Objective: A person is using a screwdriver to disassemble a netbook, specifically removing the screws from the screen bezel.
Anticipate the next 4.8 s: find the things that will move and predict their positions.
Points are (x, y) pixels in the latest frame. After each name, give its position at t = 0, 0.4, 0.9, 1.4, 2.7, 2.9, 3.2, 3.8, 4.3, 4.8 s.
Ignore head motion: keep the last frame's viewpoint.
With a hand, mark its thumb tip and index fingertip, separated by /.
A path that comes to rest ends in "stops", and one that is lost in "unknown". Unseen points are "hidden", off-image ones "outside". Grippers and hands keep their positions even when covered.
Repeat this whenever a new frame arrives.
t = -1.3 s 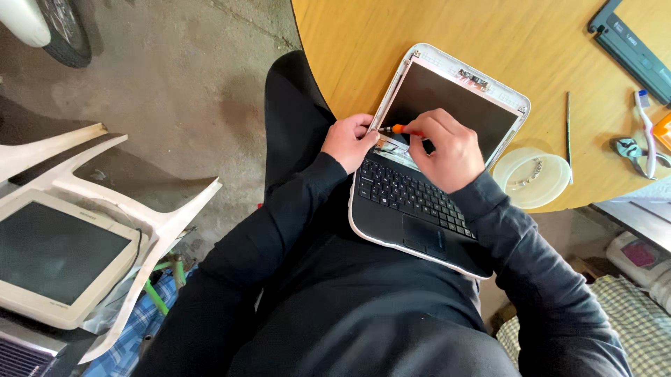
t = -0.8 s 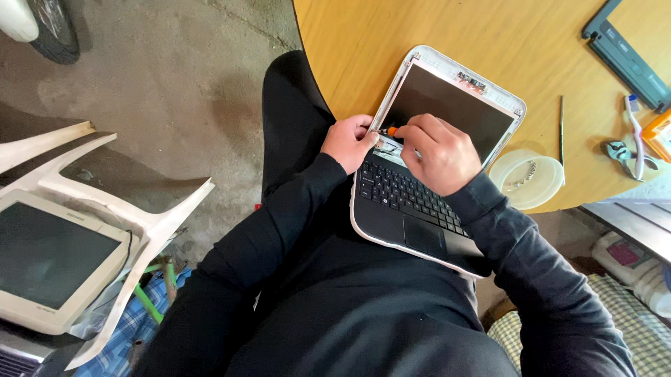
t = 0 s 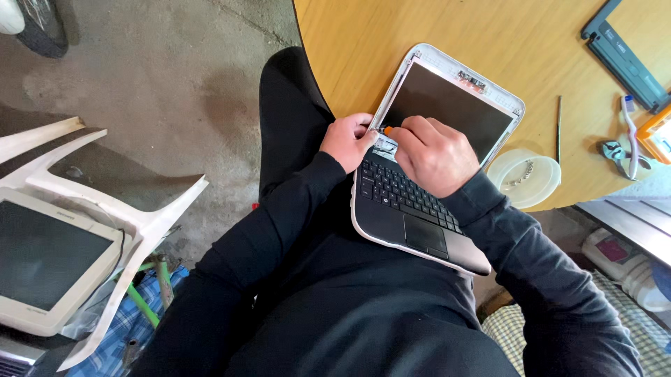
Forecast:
left hand: (378, 133)/(380, 122) (379, 134)/(382, 123) (378, 135)/(381, 126) (379, 136)/(382, 127) (379, 134)/(379, 134) (378, 136)/(384, 130) (373, 133)/(383, 128) (372, 133)/(374, 137) (371, 130)/(378, 133) (373, 133)/(385, 121)

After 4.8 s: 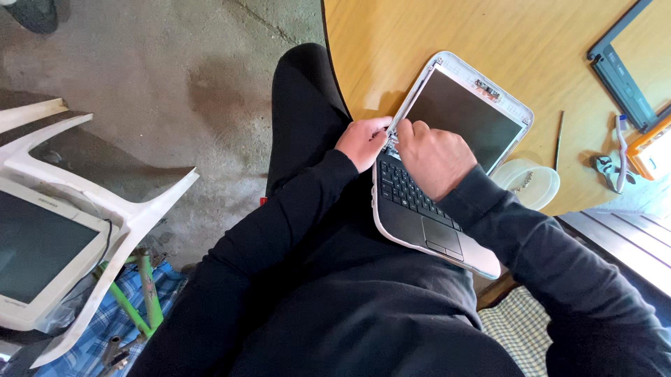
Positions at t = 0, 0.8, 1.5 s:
white netbook with black keyboard: (417, 186) (416, 187) (438, 157)
left hand: (384, 133)/(396, 123) (385, 131)/(396, 117) (389, 112)/(389, 110)
right hand: (416, 137)/(413, 147) (411, 133)/(410, 143) (587, 199)/(591, 194)

